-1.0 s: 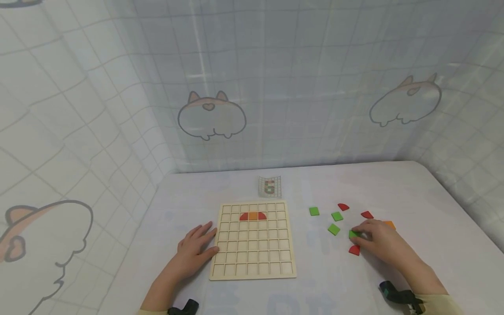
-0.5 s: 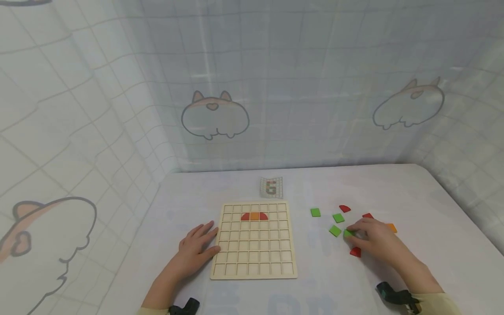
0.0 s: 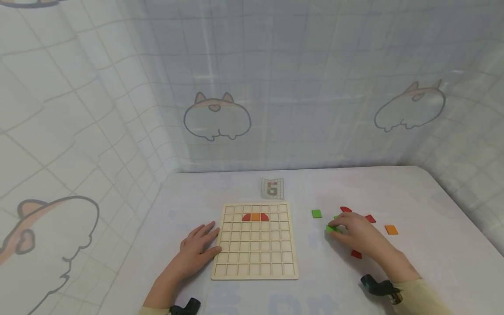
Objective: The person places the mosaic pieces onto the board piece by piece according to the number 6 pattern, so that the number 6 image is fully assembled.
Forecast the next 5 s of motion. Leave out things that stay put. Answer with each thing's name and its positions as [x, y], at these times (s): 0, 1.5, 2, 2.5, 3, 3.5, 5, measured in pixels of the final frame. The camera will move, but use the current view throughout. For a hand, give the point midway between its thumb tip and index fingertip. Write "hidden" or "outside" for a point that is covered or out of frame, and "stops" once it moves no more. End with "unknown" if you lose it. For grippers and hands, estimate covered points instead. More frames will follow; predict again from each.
green square mosaic tile: [331, 229] [264, 223] [253, 223] [247, 225] stops
right hand: [324, 235] [255, 228] [243, 229] [237, 229] [236, 229] [236, 230] [256, 229]

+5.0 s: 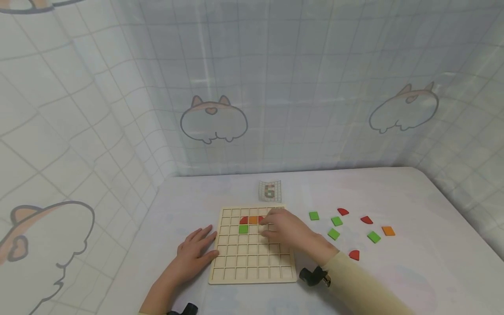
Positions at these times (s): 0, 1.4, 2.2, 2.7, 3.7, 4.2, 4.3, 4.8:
orange square mosaic tile: [388, 231] hidden [389, 230] [391, 232] [358, 227] [330, 225] [324, 225] [298, 227]
right hand: [254, 232] [357, 229] [381, 234] [384, 237] [352, 231] [322, 229] [316, 230] [290, 231]

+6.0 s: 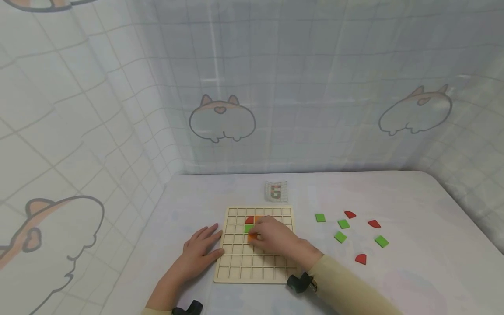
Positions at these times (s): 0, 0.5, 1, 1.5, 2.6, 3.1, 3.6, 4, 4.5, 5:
right hand: [243, 242] [239, 245] [239, 244] [239, 244] [264, 237] [291, 234] [313, 235] [329, 236] [333, 240] [334, 242]

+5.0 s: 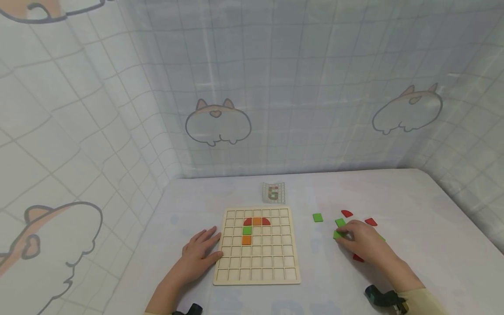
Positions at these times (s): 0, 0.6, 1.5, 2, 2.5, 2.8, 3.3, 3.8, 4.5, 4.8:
green square mosaic tile: [338, 234] [324, 230] [292, 229] [277, 230] [264, 234] [259, 237] stops
right hand: [331, 241] [318, 234] [286, 233] [271, 235] [257, 239] [251, 242] [248, 244] [246, 244] [260, 240] [272, 237]

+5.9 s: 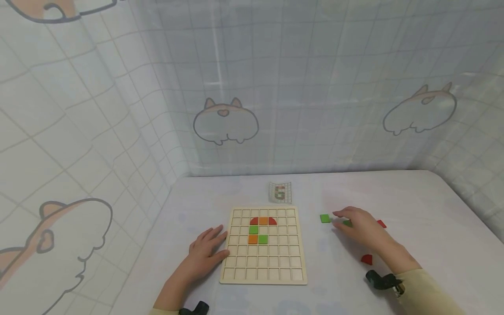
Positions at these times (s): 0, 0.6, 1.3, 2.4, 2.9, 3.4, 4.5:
red quarter-circle mosaic tile: [354, 215] [354, 215] [356, 214] [335, 215] [312, 223] [292, 230] [273, 236]
right hand: [329, 222] [344, 216] [350, 220] [327, 221] [303, 229] [284, 237] [263, 244]

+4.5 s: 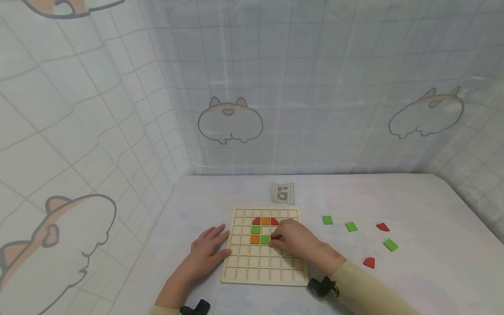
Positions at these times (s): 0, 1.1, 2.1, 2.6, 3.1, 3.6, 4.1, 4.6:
right hand: [265, 245] [276, 244] [318, 238] [344, 241] [365, 243] [378, 246] [382, 251] [385, 252]

